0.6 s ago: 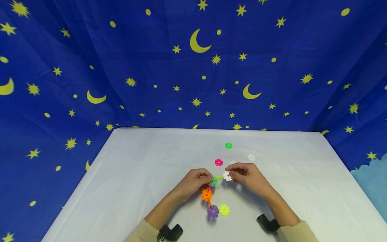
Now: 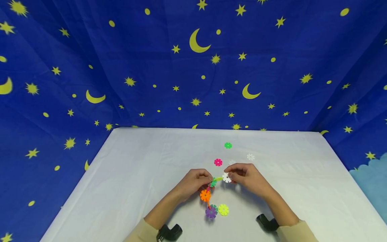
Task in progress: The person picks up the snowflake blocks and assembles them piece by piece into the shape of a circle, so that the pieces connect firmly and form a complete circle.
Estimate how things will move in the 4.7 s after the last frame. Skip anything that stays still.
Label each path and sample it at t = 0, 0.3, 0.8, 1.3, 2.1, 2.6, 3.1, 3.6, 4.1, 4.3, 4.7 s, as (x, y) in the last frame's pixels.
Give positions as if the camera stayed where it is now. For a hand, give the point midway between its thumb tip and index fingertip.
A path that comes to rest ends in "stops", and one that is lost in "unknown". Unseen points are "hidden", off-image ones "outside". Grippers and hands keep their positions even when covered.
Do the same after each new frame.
chain of multicolored snowflake blocks: (206, 196) (206, 196) (205, 196) (206, 197) (206, 197) (209, 200) (210, 205) (207, 201) stops
white snowflake block: (227, 177) (227, 177) (227, 178) (227, 180) (225, 180) (222, 178) (219, 178) (215, 174) stops
right hand: (226, 174) (226, 175) (225, 175) (225, 176) (223, 177) (222, 175) (220, 176) (221, 183) (221, 203) (221, 208) (223, 207)

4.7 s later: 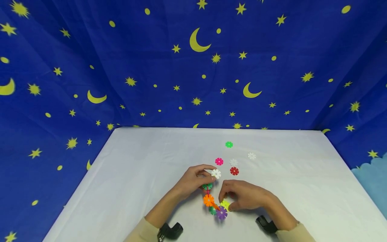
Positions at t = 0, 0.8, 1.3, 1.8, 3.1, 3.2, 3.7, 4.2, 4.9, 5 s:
yellow snowflake block: (225, 205) (225, 189) (226, 185) (227, 180) (225, 176) (225, 176) (224, 176) (223, 176) stops
right hand: (224, 206) (225, 188) (227, 184) (228, 179) (225, 177) (226, 177) (226, 177) (225, 177) stops

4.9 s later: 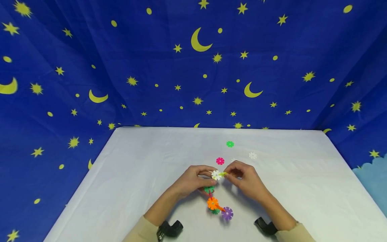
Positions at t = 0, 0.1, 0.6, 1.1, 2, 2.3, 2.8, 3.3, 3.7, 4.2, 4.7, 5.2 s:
chain of multicolored snowflake blocks: (213, 203) (211, 203) (201, 198) (200, 197) (202, 198) (201, 196) (201, 197) (202, 197) (203, 196) (203, 197) stops
white snowflake block: (216, 175) (214, 175) (207, 171) (206, 170) (207, 171) (207, 170) (207, 170) stops
yellow snowflake block: (223, 174) (221, 175) (214, 171) (213, 169) (214, 170) stops
teal green snowflake block: (215, 211) (215, 211) hidden hidden (218, 203) (220, 195) (224, 183) (228, 171) (226, 167) (225, 168) stops
left hand: (215, 177) (214, 176) (207, 171) (207, 171) (208, 171) (208, 170) (208, 170) (209, 170) (209, 169) (210, 171) stops
right hand: (224, 176) (223, 175) (219, 183) (214, 200) (217, 203) (220, 193) (224, 181) (227, 166) (225, 163) (223, 165) stops

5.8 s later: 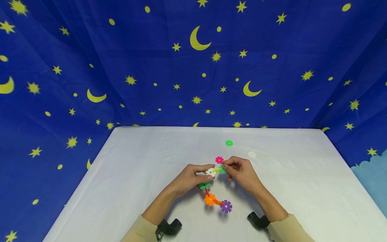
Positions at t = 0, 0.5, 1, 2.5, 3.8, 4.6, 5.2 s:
teal green snowflake block: (223, 169) (222, 169) (219, 169) (212, 166) (212, 167) stops
red snowflake block: (234, 170) (234, 170) (234, 170) (234, 170) (232, 169) (225, 169) (222, 169)
left hand: (213, 172) (212, 171) (211, 170) (209, 164) stops
right hand: (221, 166) (221, 166) (219, 165) (233, 163) (232, 170) (225, 170) (221, 170)

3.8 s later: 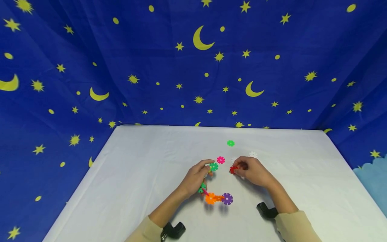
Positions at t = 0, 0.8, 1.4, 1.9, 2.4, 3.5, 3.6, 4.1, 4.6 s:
chain of multicolored snowflake blocks: (210, 198) (210, 199) (210, 200) (211, 201) (210, 204) (216, 205) stops
teal green snowflake block: (213, 167) (213, 167) (214, 168) (215, 170) (214, 169) (212, 170) (211, 169) (204, 166) (203, 167)
red snowflake block: (233, 169) (227, 169) (224, 169) (223, 170) (222, 170) (219, 170) (218, 169) (212, 167) (212, 167)
right hand: (233, 170) (227, 170) (223, 170) (221, 171) (220, 172) (219, 171) (218, 171) (219, 166) (223, 159)

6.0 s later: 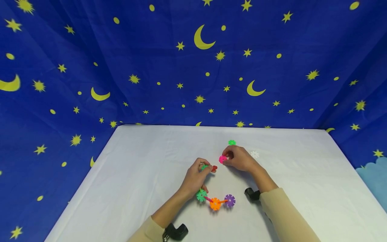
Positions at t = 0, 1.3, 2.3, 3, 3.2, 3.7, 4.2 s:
pink snowflake block: (223, 159) (226, 167) (222, 168) (220, 170) stops
right hand: (222, 160) (224, 164) (220, 165) (219, 166) stops

